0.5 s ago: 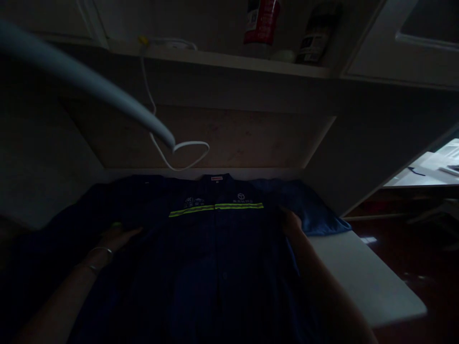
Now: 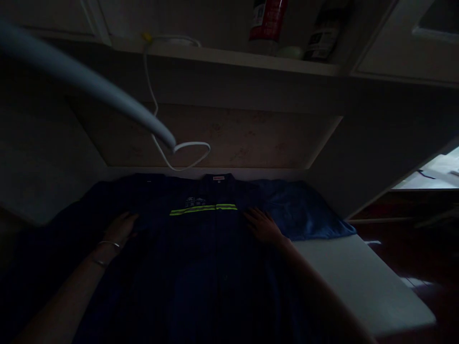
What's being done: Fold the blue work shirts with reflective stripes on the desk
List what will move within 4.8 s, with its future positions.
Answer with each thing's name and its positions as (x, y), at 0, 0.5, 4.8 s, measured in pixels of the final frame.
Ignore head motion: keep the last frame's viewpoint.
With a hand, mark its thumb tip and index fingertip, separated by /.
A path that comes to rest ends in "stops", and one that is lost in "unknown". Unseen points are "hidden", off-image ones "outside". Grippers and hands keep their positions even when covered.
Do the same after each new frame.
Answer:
navy work shirt with thin stripe and logo: (214, 260) (216, 260) (283, 197)
left hand: (139, 213)/(133, 211) (200, 219)/(197, 210) (241, 194)/(237, 193)

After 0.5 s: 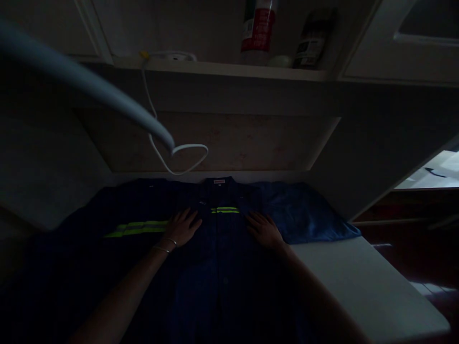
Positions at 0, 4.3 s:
navy work shirt with thin stripe and logo: (217, 263) (283, 199)
left hand: (201, 222)/(198, 213) (241, 196)/(238, 195)

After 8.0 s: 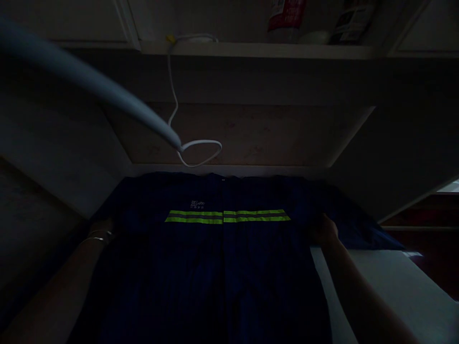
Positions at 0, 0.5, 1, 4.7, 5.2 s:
navy work shirt with wide reflective stripe: (215, 258) (208, 256) (217, 259) (235, 239) (236, 228)
right hand: (307, 209)/(306, 207) (277, 205)/(273, 196) (251, 206)/(251, 197) (290, 191)/(291, 194) (281, 194)/(284, 192)

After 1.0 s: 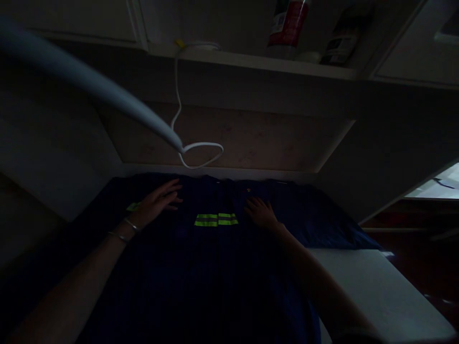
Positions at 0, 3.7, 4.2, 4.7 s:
navy work shirt with wide reflective stripe: (212, 263) (232, 241) (230, 230) (234, 226)
left hand: (176, 193)/(176, 181) (154, 197)/(149, 216) unknown
right hand: (246, 209)/(245, 200) (283, 195)/(284, 197) (274, 198)/(276, 196) unknown

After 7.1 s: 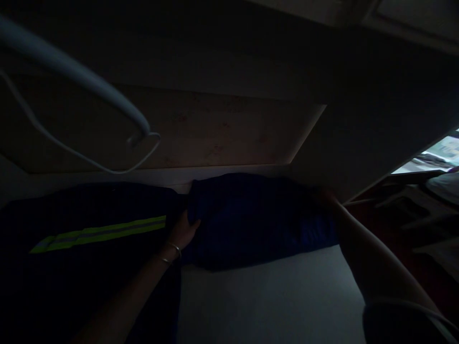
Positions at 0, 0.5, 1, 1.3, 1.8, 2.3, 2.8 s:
navy work shirt with wide reflective stripe: (86, 263) (86, 263) (86, 263) (86, 263) (86, 263) outside outside
left hand: (199, 219)/(194, 210) (229, 247)/(228, 229) (198, 271)/(195, 250) (201, 271)/(204, 247) (200, 277)/(201, 252) (155, 316)/(166, 308) outside/(58, 343)
right hand: (307, 191)/(309, 188) (280, 207)/(281, 199) (271, 227)/(267, 214) (284, 222)/(279, 212) (265, 215)/(264, 209) (176, 245)/(175, 251) (81, 275)/(109, 255)

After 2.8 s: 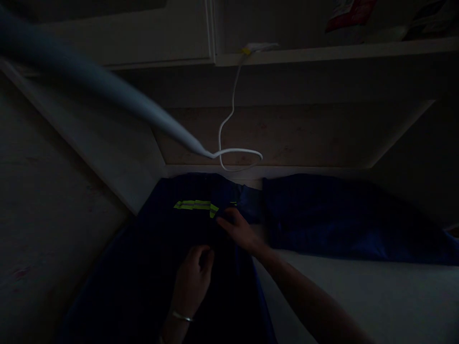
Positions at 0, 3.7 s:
navy work shirt with wide reflective stripe: (179, 258) (277, 255)
left hand: (211, 253)/(212, 252) (206, 199)/(198, 206)
right hand: (222, 218)/(226, 213) (369, 210)/(370, 212)

